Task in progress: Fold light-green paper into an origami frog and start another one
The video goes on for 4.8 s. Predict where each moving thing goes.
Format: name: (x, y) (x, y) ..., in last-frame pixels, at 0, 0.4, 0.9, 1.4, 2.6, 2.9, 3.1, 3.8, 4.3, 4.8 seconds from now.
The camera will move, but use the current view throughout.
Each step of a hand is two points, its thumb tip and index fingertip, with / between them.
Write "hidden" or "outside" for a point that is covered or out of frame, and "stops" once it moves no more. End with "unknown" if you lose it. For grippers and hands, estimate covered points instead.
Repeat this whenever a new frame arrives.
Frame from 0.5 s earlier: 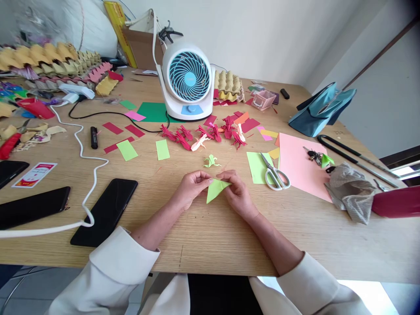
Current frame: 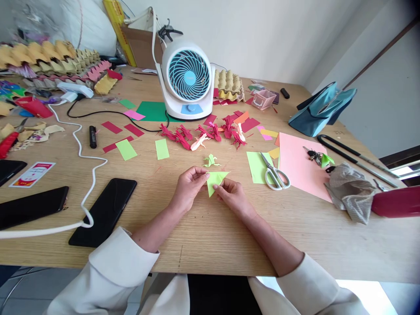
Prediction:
light-green folded origami paper: (215, 181) (218, 178) (219, 177) (217, 175) (217, 174) (217, 174) (216, 173) (215, 175) (221, 175) (219, 176)
left hand: (213, 174)/(208, 174) (220, 182)/(213, 189) (220, 182)/(212, 187) (219, 180)/(211, 186) (220, 182)/(210, 186) (220, 182)/(211, 186) (220, 182)/(210, 186) (217, 179)/(208, 184) (213, 174)/(213, 181) (218, 179)/(214, 183)

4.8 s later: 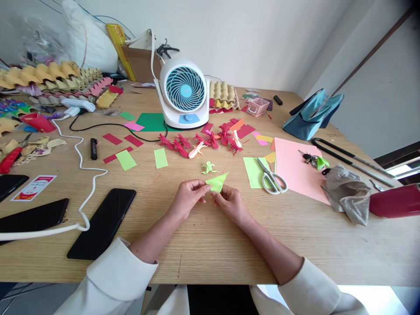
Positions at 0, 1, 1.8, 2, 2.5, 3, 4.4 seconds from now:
right hand: (211, 192)/(214, 200) (215, 188)/(218, 189) (216, 194)/(221, 197) (215, 194)/(221, 197) (215, 192)/(218, 196) (216, 189)/(220, 191) (222, 183)/(222, 194)

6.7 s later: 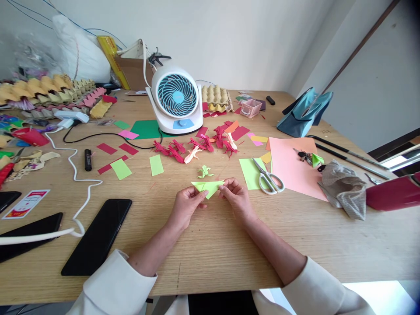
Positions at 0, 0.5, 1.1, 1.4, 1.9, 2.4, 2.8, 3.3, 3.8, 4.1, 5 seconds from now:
light-green folded origami paper: (209, 187) (210, 189) (210, 191) (209, 198) (209, 199) (209, 198) (208, 196) (209, 191) (209, 189) (210, 187) (212, 186)
left hand: (212, 191)/(207, 194) (213, 193)/(208, 196) (213, 193)/(209, 192) (210, 194)/(206, 188) (213, 195)/(208, 201) (213, 195)/(208, 200) (211, 195)/(205, 202) (211, 196)/(203, 201) (210, 195)/(203, 201) (213, 197)/(211, 192) (206, 190)/(199, 189)
right hand: (219, 187)/(224, 187) (219, 186)/(225, 189) (221, 185)/(222, 190) (217, 188)/(220, 194) (215, 191)/(219, 196) (212, 194)/(217, 198) (212, 193)/(215, 196) (210, 195)/(216, 198) (209, 200)/(216, 204) (211, 196)/(216, 202) (213, 196)/(217, 201)

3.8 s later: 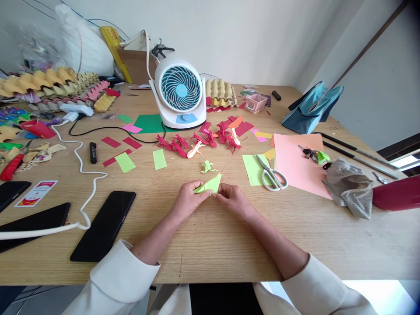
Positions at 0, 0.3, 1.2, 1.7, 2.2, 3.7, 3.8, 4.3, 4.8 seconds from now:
light-green folded origami paper: (211, 184) (213, 181) (215, 181) (216, 180) (213, 184) (215, 182) (215, 183) (213, 184) (204, 191)
left hand: (212, 190)/(205, 195) (216, 192)/(213, 187) (208, 185)/(202, 184) (212, 184)/(209, 180) (211, 186)/(206, 191) (212, 188)/(206, 192) (211, 186)/(205, 190) (205, 180)/(198, 187) (200, 178)/(196, 187)

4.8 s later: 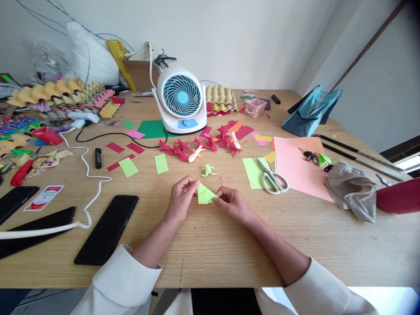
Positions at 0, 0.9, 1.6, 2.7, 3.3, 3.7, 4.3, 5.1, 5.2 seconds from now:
light-green folded origami paper: (205, 194) (208, 190) (215, 199) (215, 202) (216, 199) (215, 193) (213, 189) (213, 195) (215, 199)
left hand: (201, 182)/(197, 190) (209, 185)/(206, 190) (214, 197)/(206, 202) (213, 193)/(210, 199) (213, 192)/(208, 198) (211, 190)/(207, 196) (210, 187)/(208, 191) (207, 188)/(208, 187) (209, 189)/(211, 189)
right hand: (212, 198)/(218, 202) (213, 195)/(220, 200) (213, 193)/(218, 196) (214, 193)/(219, 195) (217, 190)/(220, 193) (216, 190)/(223, 195) (215, 192)/(222, 196) (222, 184)/(220, 187) (217, 189)/(218, 190)

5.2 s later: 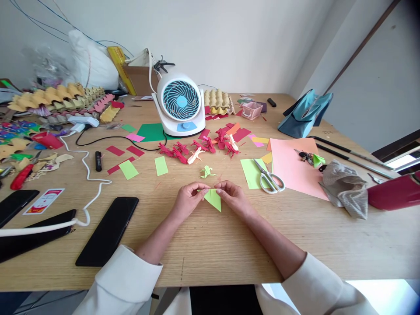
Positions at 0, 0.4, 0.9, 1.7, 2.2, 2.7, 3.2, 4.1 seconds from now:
light-green folded origami paper: (214, 199) (215, 199) (216, 203) (214, 200) (213, 201) (213, 201) (212, 207) (220, 206)
left hand: (208, 189)/(210, 190) (208, 189)/(211, 189) (212, 192)/(210, 196) (212, 189)/(210, 194) (211, 189)/(209, 193) (210, 189)/(209, 193) (210, 193)/(210, 197) (215, 191)/(218, 195)
right hand: (216, 189)/(217, 191) (214, 191)/(218, 194) (212, 192)/(216, 197) (216, 188)/(218, 196) (214, 192)/(215, 193) (215, 191)/(214, 191) (212, 200)/(214, 199) (222, 198)/(222, 200)

